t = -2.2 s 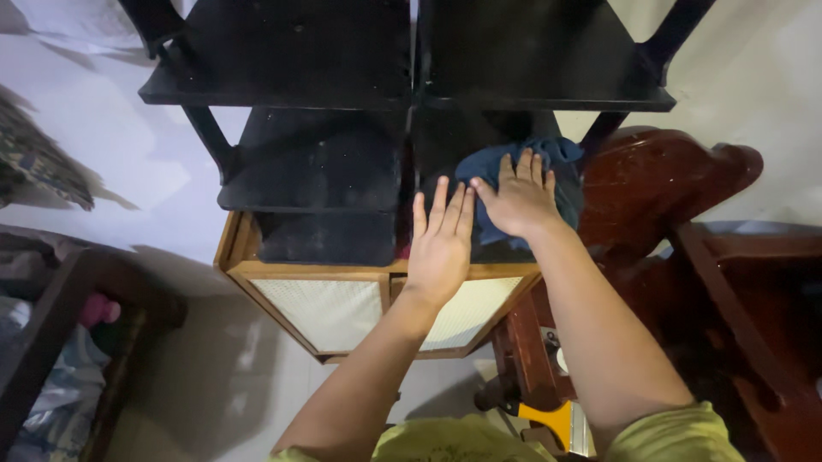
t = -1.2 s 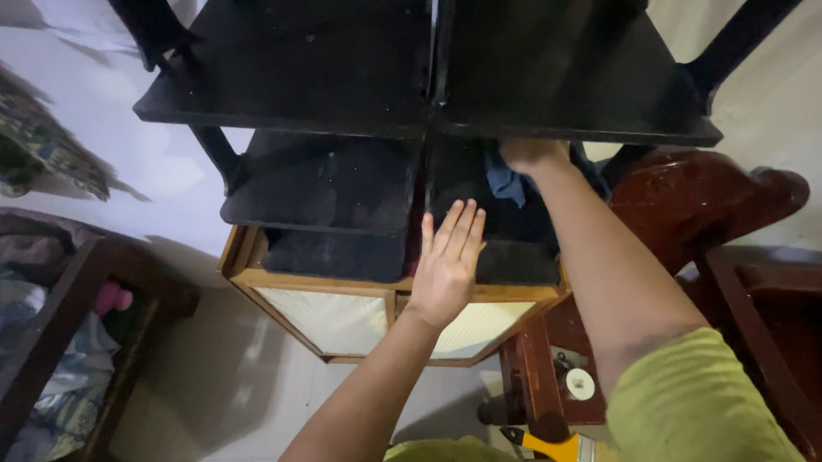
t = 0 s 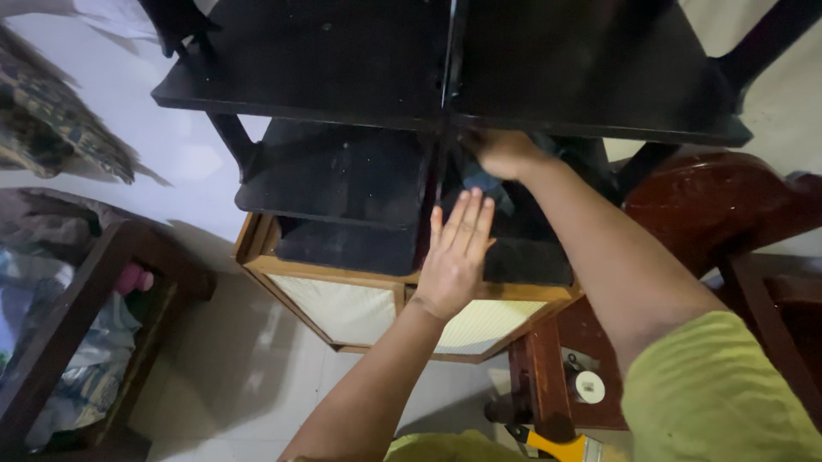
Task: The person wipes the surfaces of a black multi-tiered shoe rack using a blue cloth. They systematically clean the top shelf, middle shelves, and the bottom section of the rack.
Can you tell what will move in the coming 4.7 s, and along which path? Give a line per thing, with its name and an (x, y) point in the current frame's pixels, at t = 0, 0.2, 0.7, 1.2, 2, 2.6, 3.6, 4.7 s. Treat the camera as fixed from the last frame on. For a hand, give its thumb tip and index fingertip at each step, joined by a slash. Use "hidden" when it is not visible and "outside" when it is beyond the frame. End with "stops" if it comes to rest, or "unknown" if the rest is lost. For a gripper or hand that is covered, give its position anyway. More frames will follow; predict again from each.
blue cloth: (495, 180) (511, 197) (514, 245) (496, 298) (400, 338) (540, 196) hidden (508, 197)
left hand: (487, 243)/(485, 201) (485, 240)/(474, 196) (474, 241)/(457, 201) (463, 247)/(464, 196) (384, 300)/(405, 308) (460, 211)/(465, 225) (455, 215)/(463, 222) (457, 208)/(457, 208)
right hand: (469, 138)/(477, 136) (460, 168)/(452, 136) (489, 261)/(471, 224) (493, 258)/(473, 248) (412, 350)/(427, 289) (531, 217)/(566, 174) (450, 95)/(456, 97) (475, 148)/(456, 135)

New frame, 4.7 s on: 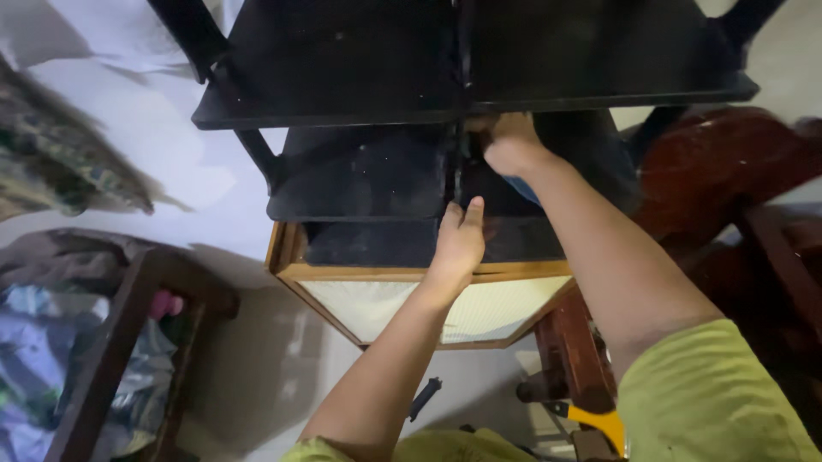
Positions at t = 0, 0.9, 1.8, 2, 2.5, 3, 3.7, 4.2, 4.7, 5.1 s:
blue cloth: (524, 182) (484, 182) (484, 193) (481, 198) (510, 221) (557, 167) (566, 160) (574, 163) (577, 160) (612, 175)
left hand: (477, 198)/(475, 199) (481, 199)/(472, 201) (494, 219)/(485, 207) (492, 218)/(484, 201) (478, 238)/(487, 198) (503, 223)/(472, 227) (518, 204)/(509, 166) (517, 199)/(508, 165) (520, 198)/(509, 164) (526, 199)/(517, 163)
right hand: (486, 137)/(466, 127) (483, 163)/(475, 143) (487, 186)/(477, 173) (490, 199)/(480, 185) (519, 238)/(494, 230) (562, 162)/(569, 128) (544, 101)/(550, 96) (570, 106)/(591, 95) (563, 163)/(583, 143) (598, 185)/(624, 168)

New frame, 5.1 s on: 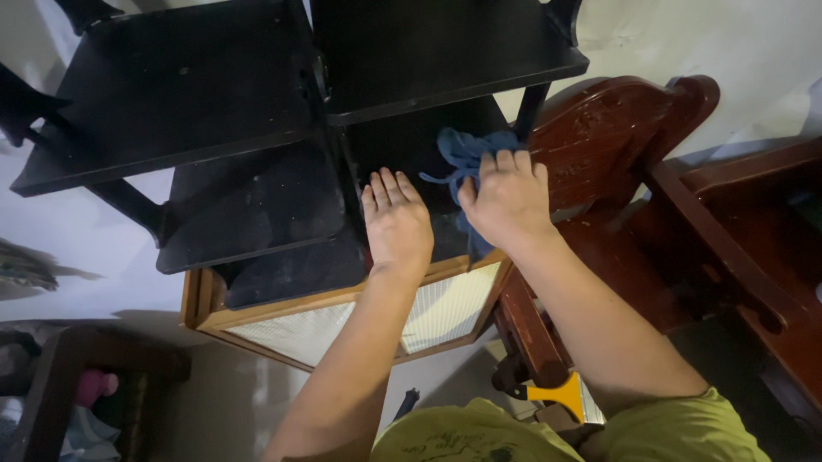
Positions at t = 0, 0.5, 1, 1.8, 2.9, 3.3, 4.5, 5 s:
blue cloth: (478, 167) (510, 206) (519, 171) (446, 166) (455, 252) (449, 266) (440, 139) (392, 169)
left hand: (410, 204)/(393, 172) (407, 206)/(392, 173) (406, 208)/(392, 175) (405, 207)/(387, 176) (446, 249)/(447, 238) (468, 234)/(467, 237) (407, 224)/(371, 196) (406, 227)/(360, 191)
right hand: (466, 178)/(489, 158) (513, 202)/(532, 180) (527, 176)/(545, 148) (449, 182)/(450, 171) (497, 191)/(490, 201) (459, 272)/(470, 236) (407, 98)/(419, 84) (349, 127)/(361, 130)

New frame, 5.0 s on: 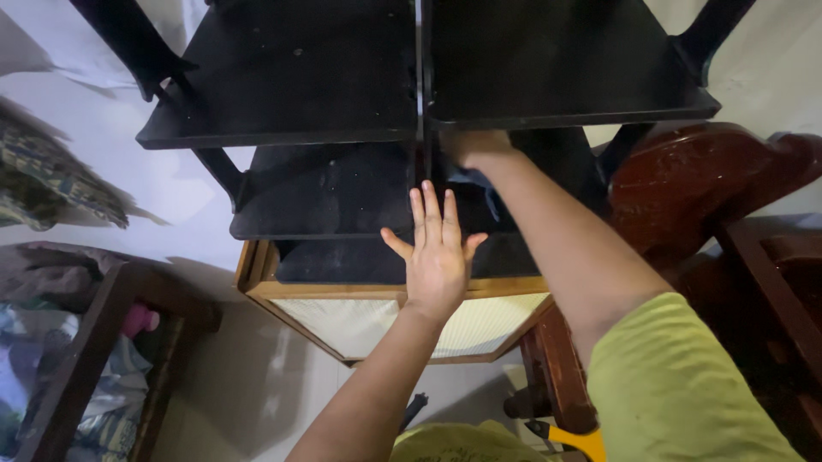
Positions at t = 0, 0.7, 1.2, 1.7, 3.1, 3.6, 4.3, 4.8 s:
blue cloth: (473, 175) (472, 189) (474, 191) (492, 237) (535, 218) (546, 188) (580, 213) (656, 146)
left hand: (483, 236)/(445, 192) (481, 236)/(422, 190) (459, 245)/(404, 199) (439, 238)/(408, 188) (456, 262)/(449, 186) (516, 238)/(498, 194) (515, 231)/(498, 192) (534, 232)/(526, 189)
right hand: (441, 126)/(449, 130) (427, 147)/(435, 141) (449, 203)/(448, 170) (486, 233)/(471, 237) (558, 206)/(535, 176) (538, 161)/(569, 139) (591, 236)/(604, 197) (725, 115)/(698, 97)

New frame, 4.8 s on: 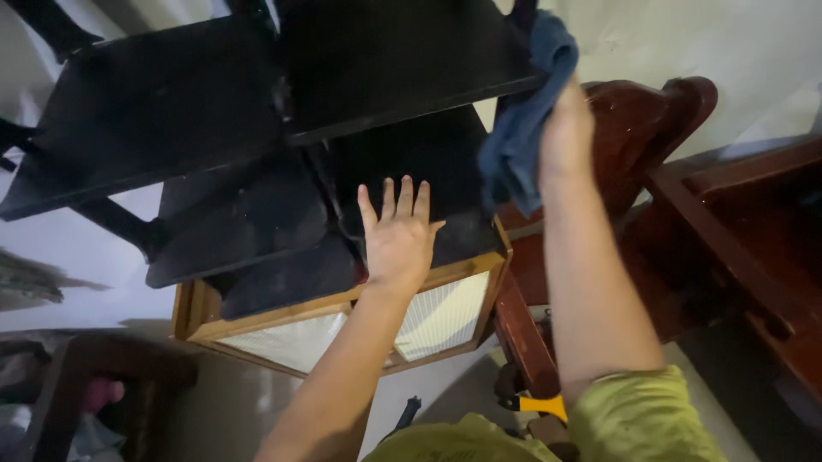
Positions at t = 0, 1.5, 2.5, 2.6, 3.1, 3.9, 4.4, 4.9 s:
blue cloth: (527, 115) (496, 137) (453, 251) (453, 252) (461, 246) (401, 267) (396, 269) (368, 398)
left hand: (441, 221)/(422, 181) (439, 223)/(423, 181) (387, 268)/(347, 251) (395, 258)/(345, 240) (395, 271)/(345, 258) (404, 281)/(348, 257) (401, 313)/(342, 254) (342, 407)/(302, 324)
right hand: (572, 75)/(550, 63) (486, 30)/(479, 17) (457, 242)/(470, 219) (438, 244)/(460, 224) (400, 167)/(425, 150) (386, 263)/(398, 252) (408, 284)/(398, 282) (358, 379)/(361, 375)

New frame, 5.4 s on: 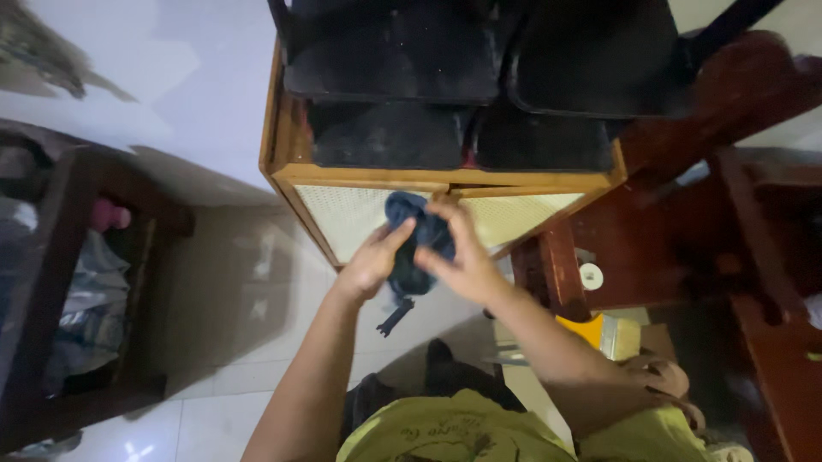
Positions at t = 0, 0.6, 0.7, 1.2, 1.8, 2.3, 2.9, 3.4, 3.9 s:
blue cloth: (416, 241) (513, 149) (517, 167) (517, 153) (535, 142) (537, 152) (558, 159) (555, 162) (521, 169)
left hand: (411, 224)/(423, 227) (507, 199)/(499, 150) (514, 191)/(504, 146) (509, 179)/(508, 139) (511, 178)/(514, 144) (521, 174)/(511, 144) (509, 175)/(507, 138) (510, 175)/(508, 131) (509, 184)/(504, 118)
right hand: (421, 245)/(436, 203) (505, 158)/(504, 129) (503, 143)/(502, 119) (501, 89)/(510, 72) (537, 88)/(550, 79) (554, 124)/(567, 126) (565, 159)/(584, 150) (557, 159)/(583, 153) (527, 171)/(518, 159)

